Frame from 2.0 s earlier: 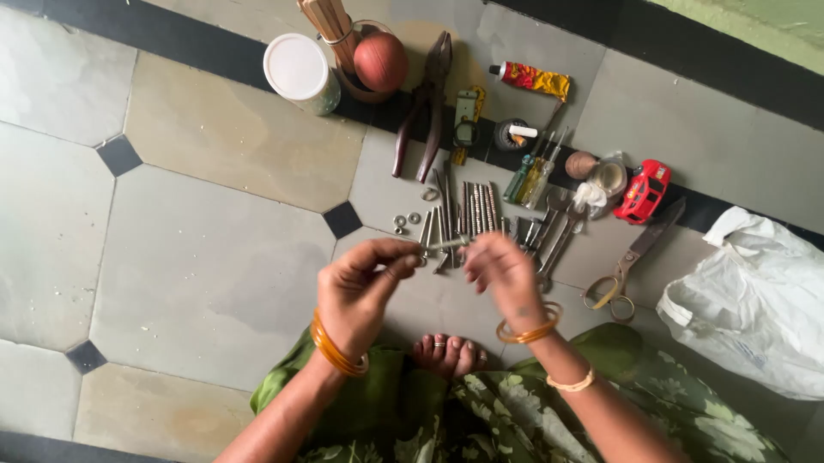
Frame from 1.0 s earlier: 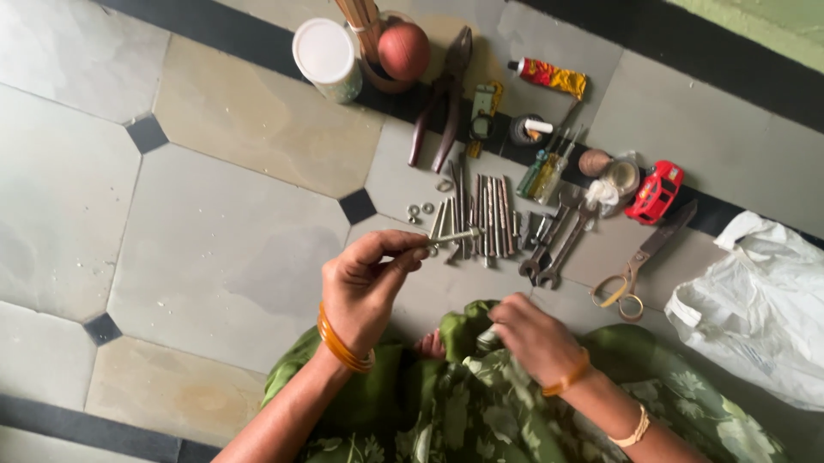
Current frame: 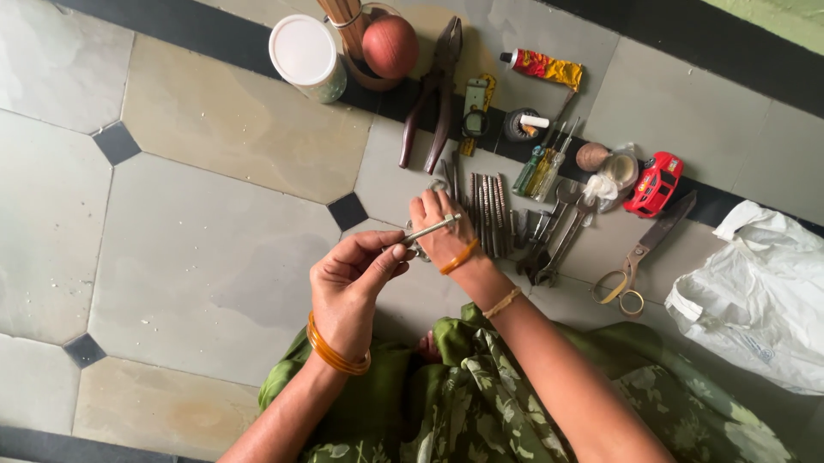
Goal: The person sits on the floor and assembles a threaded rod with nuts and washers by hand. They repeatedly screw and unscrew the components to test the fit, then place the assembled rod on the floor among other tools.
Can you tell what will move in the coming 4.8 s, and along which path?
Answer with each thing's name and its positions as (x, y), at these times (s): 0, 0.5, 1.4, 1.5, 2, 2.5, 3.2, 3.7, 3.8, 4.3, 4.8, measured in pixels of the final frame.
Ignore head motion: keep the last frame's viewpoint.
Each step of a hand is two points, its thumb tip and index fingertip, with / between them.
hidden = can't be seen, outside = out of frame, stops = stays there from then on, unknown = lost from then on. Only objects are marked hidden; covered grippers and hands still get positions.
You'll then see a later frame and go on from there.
long threaded steel bolt: (431, 229) (463, 243) (482, 271) (481, 274) (471, 250) (503, 263) (445, 251) (441, 242) (456, 245) (473, 252) (492, 276)
steel hex nut: (451, 221) (483, 236) (507, 266) (503, 270) (483, 225) hidden hidden (459, 236) (477, 241) (500, 244) (498, 235)
flat steel washer: hidden (508, 224) (515, 264) (511, 269) (484, 222) hidden hidden (465, 233) (482, 239) (506, 242) (504, 232)
left hand: (396, 251)/(401, 239) (430, 267)/(433, 254) (449, 283)/(454, 276) (446, 283)/(451, 276) (457, 286)/(456, 272) (425, 366)/(447, 347) (433, 274)/(436, 258) (410, 260)/(415, 242) (421, 266)/(425, 247) (440, 272)/(446, 256) (476, 293)/(483, 291)
right hand: (423, 214)/(423, 209) (516, 225)/(505, 219) (527, 262)/(526, 247) (526, 265)/(522, 246) (485, 247)/(486, 213) (510, 231)/(504, 207) (458, 240)/(461, 224) (489, 241)/(482, 215) (496, 252)/(489, 226) (506, 254)/(499, 239) (502, 246)/(497, 228)

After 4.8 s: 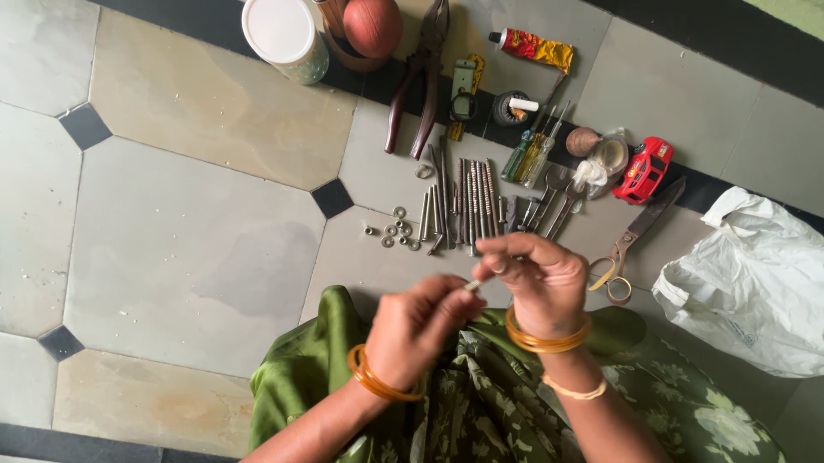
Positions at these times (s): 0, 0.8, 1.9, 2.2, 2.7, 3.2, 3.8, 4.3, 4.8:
long threaded steel bolt: (479, 282) (465, 242) (483, 259) (488, 264) (488, 263) (485, 258) stops
steel hex nut: (484, 242) (481, 227) (463, 257) (453, 261) (455, 261) (461, 257) (455, 252) stops
flat steel washer: (490, 239) (486, 224) (457, 257) (448, 260) (449, 260) (455, 257) (445, 251) stops
left hand: (463, 300)/(470, 296) (448, 266)/(459, 254) (439, 272)/(448, 250) (435, 268)/(438, 256) (436, 268)/(439, 255) (439, 266)/(441, 254) (434, 259)/(436, 245) stops
right hand: (489, 252)/(484, 230) (644, 251)/(540, 207) (469, 268)/(475, 255) (465, 269)/(461, 249) (467, 275)/(464, 249) (468, 261)/(462, 246) (482, 258)/(482, 247) (471, 256)/(464, 242) (467, 264)/(465, 257)

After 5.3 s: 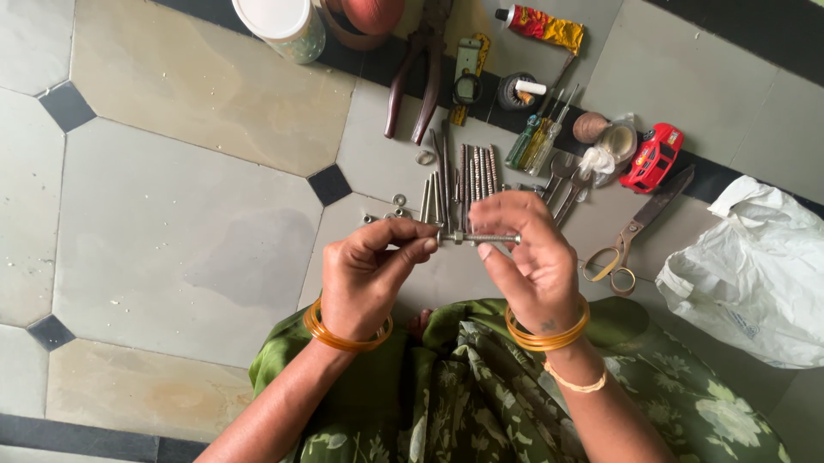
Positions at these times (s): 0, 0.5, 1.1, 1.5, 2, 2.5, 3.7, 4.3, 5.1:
long threaded steel bolt: (480, 238) (482, 240) (481, 235) (482, 233) (457, 239) (454, 235) (521, 228) (492, 197) (499, 188)
steel hex nut: (458, 237) (463, 238) (463, 235) (465, 234) (466, 235) (466, 236) hidden hidden (490, 184)
flat steel washer: (440, 237) (446, 238) (440, 233) (441, 234) (444, 237) (440, 232) (512, 220) (499, 203) (483, 183)
left hand: (430, 245)/(433, 230) (432, 247)/(433, 234) (429, 241)/(432, 225) (429, 239)/(431, 225) (432, 244)/(433, 230) (427, 241)/(428, 228) (507, 209)/(504, 213) (471, 192)/(474, 180) (467, 184)/(469, 168)
right hand: (482, 249)/(482, 229) (473, 244)/(464, 226) (480, 248)/(480, 229) (475, 247)/(472, 222) (466, 245)/(458, 229) (471, 247)/(467, 235) (529, 240)/(521, 223) (496, 198)/(493, 192) (495, 189)/(493, 175)

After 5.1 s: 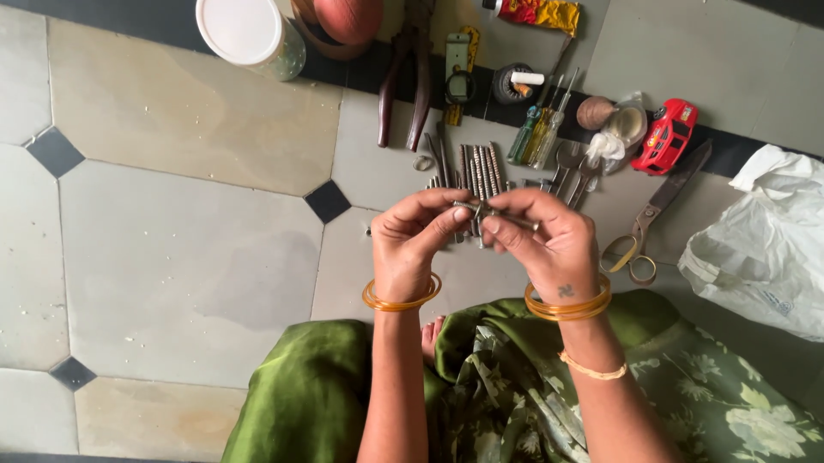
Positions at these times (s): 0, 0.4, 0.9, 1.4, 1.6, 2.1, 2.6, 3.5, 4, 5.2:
long threaded steel bolt: (497, 215) (494, 211) (499, 222) (489, 217) (488, 215) (485, 216) (475, 213) (466, 200) (461, 193) (448, 199)
steel hex nut: (487, 211) (486, 209) (491, 220) (485, 217) (484, 217) (481, 215) (476, 209) (466, 200) (463, 193) (442, 196)
flat steel washer: (479, 210) (480, 207) (482, 216) (470, 214) (474, 211) (463, 211) (471, 210) (461, 200) (439, 193) hidden
left hand: (461, 213)/(462, 194) (458, 209)/(457, 192) (458, 212)/(458, 200) (450, 212)/(451, 201) (449, 209)/(451, 196) (443, 207)/(440, 197) (447, 210)/(444, 194) (414, 199)/(411, 190) (406, 198)/(403, 189) (419, 199)/(410, 191)
right hand: (492, 216)/(490, 199) (488, 215)/(486, 201) (494, 231)/(500, 202) (498, 222)/(493, 207) (494, 226)/(493, 217) (502, 226)/(498, 202) (489, 223)/(486, 203) (505, 231)/(487, 207) (512, 233)/(491, 213) (474, 218)/(471, 204)

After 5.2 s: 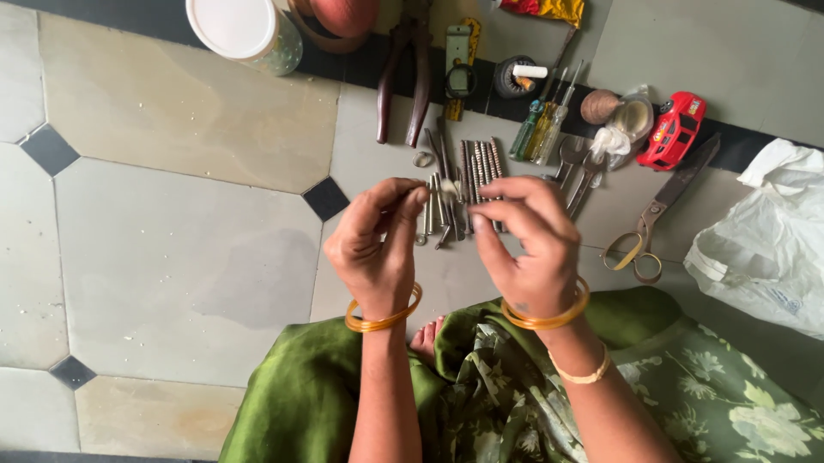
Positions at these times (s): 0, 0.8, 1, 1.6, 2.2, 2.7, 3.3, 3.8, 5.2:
long threaded steel bolt: (453, 190) (434, 209) (443, 204) (466, 189) (400, 156) (476, 203) (457, 207) (463, 197) (478, 216)
steel hex nut: (447, 188) hidden hidden hidden hidden hidden hidden hidden (439, 207)
flat steel washer: hidden hidden hidden hidden hidden hidden (422, 209) hidden (447, 209)
steel hex nut: hidden hidden hidden hidden hidden (507, 183) (490, 206) (499, 193) hidden
left hand: (422, 191)/(413, 182) (404, 194)/(397, 182) (440, 205)/(433, 193) (448, 225)/(453, 207) (405, 202)/(394, 186) (428, 223)/(436, 221) (411, 203)/(413, 199) (412, 199)/(414, 194) (433, 217)/(430, 193)
right hand: (480, 211)/(477, 196) (497, 216)/(478, 186) (462, 225)/(462, 200) (464, 221)/(440, 205) (411, 247)/(410, 241) (521, 190)/(515, 169) (498, 211)/(495, 209) (512, 200)/(503, 183) (525, 198)/(524, 243)

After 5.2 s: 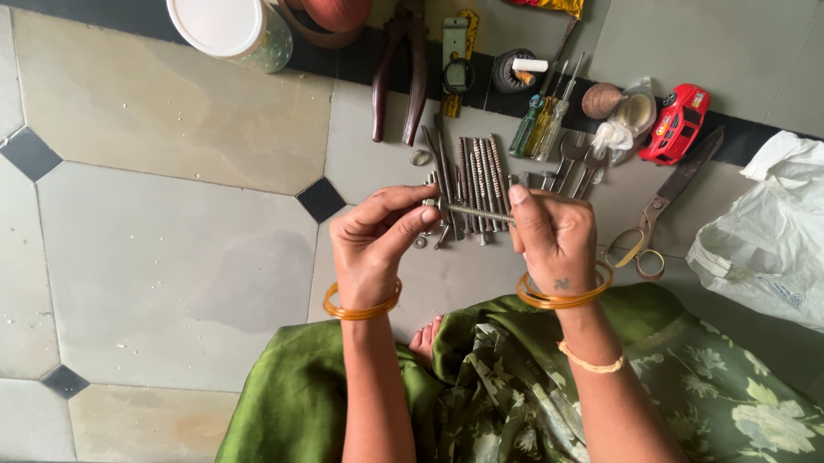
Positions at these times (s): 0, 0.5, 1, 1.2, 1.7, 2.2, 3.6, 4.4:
long threaded steel bolt: (474, 212) (468, 204) (463, 198) (475, 210) (488, 213) (476, 207) (488, 212) (484, 210)
steel hex nut: (434, 205) (424, 201) (422, 199) (434, 207) (448, 209) (438, 205) (451, 210) (448, 209)
flat steel washer: (442, 206) (431, 201) (430, 199) (441, 207) (456, 209) (447, 205) (460, 210) (456, 209)
steel hex nut: hidden (510, 208) (504, 198) (511, 204) (528, 217) hidden (525, 215) (515, 211)
left hand: (427, 215)/(424, 190) (418, 211)/(412, 187) (418, 211)/(413, 187) (429, 215)/(426, 192) (439, 218)/(437, 194) (432, 214)/(430, 193) (443, 221)/(438, 196) (439, 220)/(435, 199)
right hand: (521, 193)/(520, 238) (516, 184)/(510, 198) (548, 199)/(525, 208) (523, 201)/(515, 214) (530, 181)/(520, 214) (513, 204)/(511, 220) (531, 183)/(517, 199) (524, 180)/(509, 201)

